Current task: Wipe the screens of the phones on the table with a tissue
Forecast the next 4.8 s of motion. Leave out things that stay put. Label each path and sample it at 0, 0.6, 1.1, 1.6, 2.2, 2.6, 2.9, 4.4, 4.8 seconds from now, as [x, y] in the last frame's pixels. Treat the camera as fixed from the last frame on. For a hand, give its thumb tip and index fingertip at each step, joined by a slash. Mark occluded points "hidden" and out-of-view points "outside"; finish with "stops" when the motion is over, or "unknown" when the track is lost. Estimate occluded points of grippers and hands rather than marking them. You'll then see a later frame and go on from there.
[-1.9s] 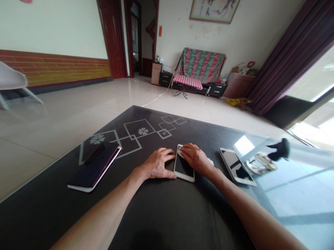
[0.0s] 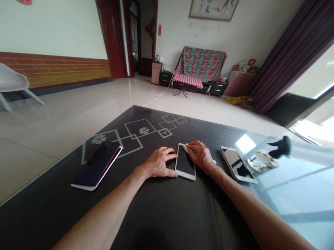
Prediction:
white tissue: [212, 164] [192, 180] [214, 165] [190, 164] [189, 156] [189, 147] [190, 159] [187, 161] [190, 181]
right hand: [188, 148]/[185, 148] [192, 176]/[186, 173] [190, 151]/[186, 151] [192, 164]/[187, 162] [191, 156]/[187, 155] [190, 146]/[187, 146] [191, 158]/[187, 157] [188, 158]/[184, 157] [189, 176]/[183, 174]

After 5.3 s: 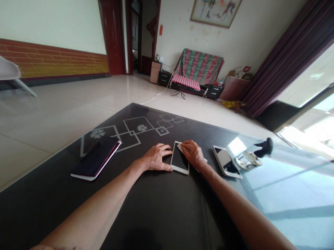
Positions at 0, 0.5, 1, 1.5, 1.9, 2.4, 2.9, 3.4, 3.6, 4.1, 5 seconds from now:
white tissue: [202, 162] [181, 158] [179, 158] [202, 160] [179, 168] [201, 161] [200, 159] [203, 176] [202, 169] [199, 154] [200, 167]
right hand: [182, 146]/[179, 146] [181, 156]/[178, 155] [180, 157]/[177, 156] [181, 145]/[178, 145] [178, 163]/[174, 162] [179, 148]/[175, 148] [178, 145]/[175, 145] [176, 165]/[171, 164] [176, 157]/[172, 156] [179, 139]/[177, 141] [174, 154]/[171, 154]

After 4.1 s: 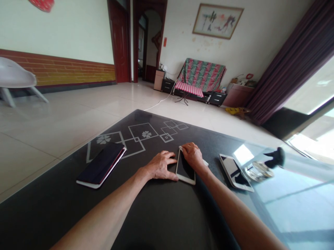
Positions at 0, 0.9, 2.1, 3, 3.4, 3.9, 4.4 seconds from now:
white smartphone: [186, 167] [185, 165] [185, 163] [183, 162] [182, 161] [179, 160] [178, 159]
white tissue: [205, 163] [207, 178] [207, 167] [204, 181] [206, 184] stops
left hand: [178, 182]/[179, 163] [178, 181]/[179, 162] [177, 174]/[178, 161] [169, 162]/[177, 159] [175, 171]/[176, 155] [171, 167]/[175, 153] [170, 165]/[174, 151]
right hand: [183, 147]/[181, 149] [180, 163]/[176, 162] [189, 148]/[187, 148] [197, 156]/[195, 154] [198, 159]/[195, 157] [195, 159]/[192, 157] [193, 160]/[191, 159]

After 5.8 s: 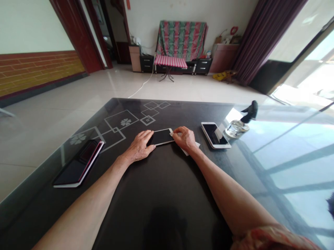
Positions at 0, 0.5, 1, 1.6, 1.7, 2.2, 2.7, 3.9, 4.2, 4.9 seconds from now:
white smartphone: [160, 138] [161, 138] [159, 139] [159, 138] [159, 138] [158, 139] [159, 140] [159, 139] [158, 139] [153, 132]
white tissue: [186, 151] [186, 149] [186, 150] [186, 149] [185, 150] [184, 148] stops
left hand: [154, 145]/[154, 132] [152, 145]/[155, 133] [150, 146]/[153, 132] [150, 146]/[151, 128] [150, 146]/[151, 128] [150, 146]/[152, 128] [154, 148]/[152, 129] [162, 148]/[160, 129] [161, 146]/[166, 127] [155, 138]/[157, 118]

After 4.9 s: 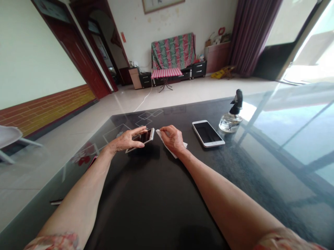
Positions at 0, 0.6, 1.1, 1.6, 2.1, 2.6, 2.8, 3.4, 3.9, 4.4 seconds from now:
white tissue: [172, 151] [169, 152] [168, 154] [166, 154] [164, 158] [162, 158] [162, 158] [165, 155] stops
left hand: [143, 145]/[145, 126] [144, 145]/[146, 126] [144, 145]/[147, 128] [142, 145]/[147, 128] [139, 143]/[145, 128] [140, 144]/[146, 127] [139, 145]/[145, 128] [143, 144]/[150, 127] stops
right hand: [162, 131]/[159, 132] [156, 134]/[154, 134] [157, 134]/[155, 135] [156, 134]/[155, 135] [154, 136]/[151, 136] [154, 135]/[151, 134] [153, 136]/[150, 135] [156, 135]/[153, 134] [157, 138]/[154, 137] [152, 137]/[149, 136]

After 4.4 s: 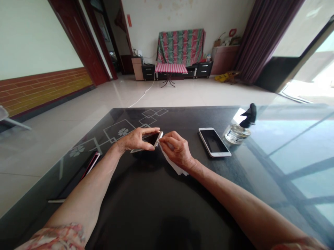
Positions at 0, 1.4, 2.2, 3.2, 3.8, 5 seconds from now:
white smartphone: [149, 141] [149, 141] [147, 146] [147, 153] [155, 151] [151, 141]
left hand: [152, 149]/[159, 129] [153, 150]/[161, 130] [158, 151]/[159, 134] [129, 150]/[151, 137] [146, 162]/[159, 141] [153, 149]/[158, 131]
right hand: [162, 143]/[159, 142] [163, 144]/[161, 143] [169, 138]/[167, 139] [166, 143]/[164, 144] [167, 141]/[166, 141] [168, 140]/[166, 140]

